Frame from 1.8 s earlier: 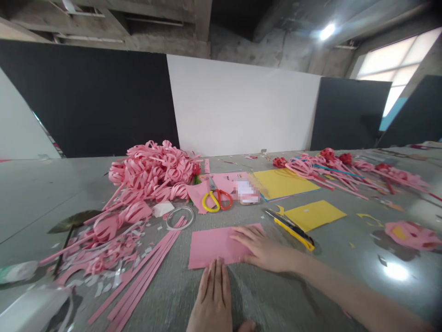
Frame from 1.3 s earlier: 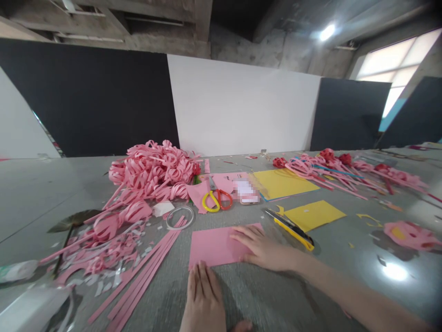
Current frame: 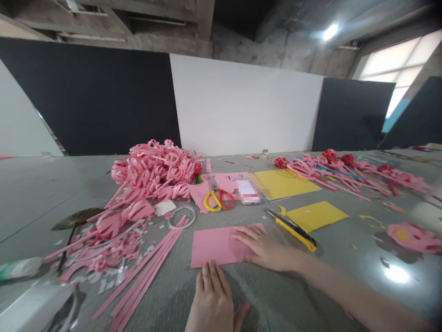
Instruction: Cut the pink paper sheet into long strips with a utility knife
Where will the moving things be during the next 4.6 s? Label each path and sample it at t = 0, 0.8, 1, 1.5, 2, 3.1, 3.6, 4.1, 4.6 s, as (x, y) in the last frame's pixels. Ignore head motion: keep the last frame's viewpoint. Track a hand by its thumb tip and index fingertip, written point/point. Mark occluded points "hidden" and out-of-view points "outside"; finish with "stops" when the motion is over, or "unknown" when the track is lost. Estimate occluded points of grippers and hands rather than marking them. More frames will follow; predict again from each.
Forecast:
pink paper sheet: (229, 245) (231, 243) (232, 242) (232, 243) (233, 243) (224, 242) (225, 237) (226, 244) (225, 245)
left hand: (238, 299)/(220, 268) (225, 272)/(228, 267) (220, 271)/(237, 264) (224, 272)/(239, 264) (224, 274)/(240, 263) (222, 268)/(231, 265) (228, 260)/(231, 259) (220, 263)/(222, 263) (204, 266)/(206, 263)
right hand: (242, 261)/(232, 237) (247, 257)/(234, 238) (245, 257)/(233, 242) (254, 256)/(240, 236) (273, 254)/(251, 229) (249, 255)/(243, 256) stops

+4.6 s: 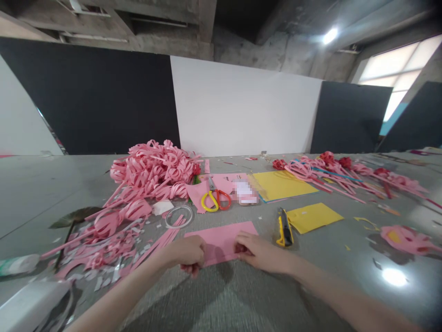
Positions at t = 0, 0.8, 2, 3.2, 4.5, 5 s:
pink paper sheet: (220, 244) (219, 245) (219, 243) (235, 261) (225, 269) (223, 268)
left hand: (200, 266)/(201, 262) (177, 271)/(181, 264) unknown
right hand: (242, 256)/(237, 255) (241, 256)/(238, 255) (259, 250)/(251, 249) (247, 246)/(231, 251) (233, 269)/(225, 261) (233, 267)/(229, 248)

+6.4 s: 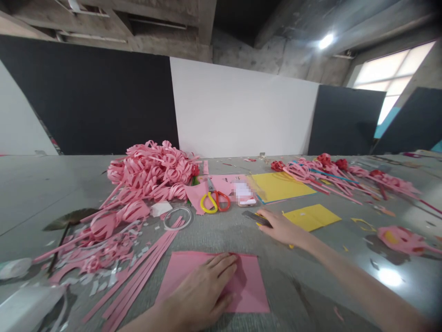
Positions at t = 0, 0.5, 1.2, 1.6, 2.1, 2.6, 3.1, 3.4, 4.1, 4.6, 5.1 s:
yellow and black utility knife: (270, 226) (260, 222) (253, 234) (252, 234) (254, 235) (254, 234) (255, 234) (255, 234) (256, 233) (258, 232) (260, 230)
left hand: (229, 296)/(243, 266) (225, 280)/(236, 255) stops
right hand: (262, 225)/(255, 217) (251, 226)/(252, 225) (244, 240)/(249, 236) (243, 240)/(248, 237) (244, 240)/(248, 237) (244, 238)/(249, 236) (244, 239)/(250, 237) (244, 240)/(250, 236) (246, 238)/(251, 236) (247, 238)/(253, 236) (249, 235)/(256, 234)

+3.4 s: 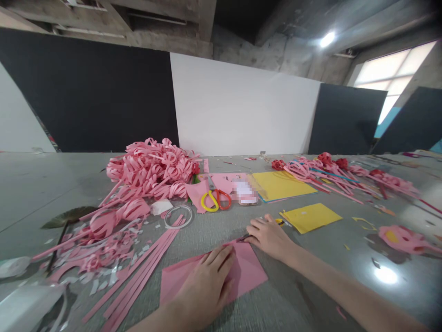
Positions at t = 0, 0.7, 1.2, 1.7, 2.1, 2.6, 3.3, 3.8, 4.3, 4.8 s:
pink paper sheet: (216, 276) (216, 276) (216, 276) (215, 274) (215, 275) (216, 275) (216, 275) (215, 276) (224, 287) (219, 302)
yellow and black utility knife: (257, 232) (258, 231) (260, 231) (262, 229) (261, 230) (263, 231) (263, 229) (271, 224) (264, 241) (255, 253)
left hand: (228, 281)/(238, 254) (228, 280)/(238, 253) (229, 279)/(238, 254) (228, 279)/(238, 254) (227, 280)/(237, 253) (228, 279)/(238, 253) (228, 279)/(237, 253) (221, 271)/(233, 254) (219, 247)/(222, 248) (231, 246)/(235, 255)
right hand: (246, 238)/(251, 235) (247, 237)/(253, 234) (249, 237)/(255, 234) (250, 234)/(257, 232) (249, 236)/(256, 234) (250, 236)/(257, 234) (253, 236)/(260, 234) (255, 224)/(262, 227) (246, 236)/(247, 227) (238, 251)/(242, 240)

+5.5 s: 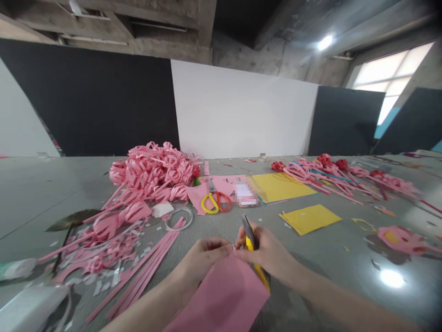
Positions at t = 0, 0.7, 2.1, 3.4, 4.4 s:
pink paper sheet: (222, 301) (224, 303) (227, 305) (220, 304) (216, 283)
yellow and black utility knife: (253, 248) (252, 252) (251, 253) (251, 260) (259, 248)
left hand: (236, 246)/(233, 257) (239, 248)/(230, 262) (229, 252)/(230, 263) (233, 250)/(227, 263) (226, 259)/(233, 252)
right hand: (237, 254)/(241, 242) (236, 259)/(240, 247) (238, 258)/(240, 249) (234, 261)/(234, 248) (245, 243)/(244, 234)

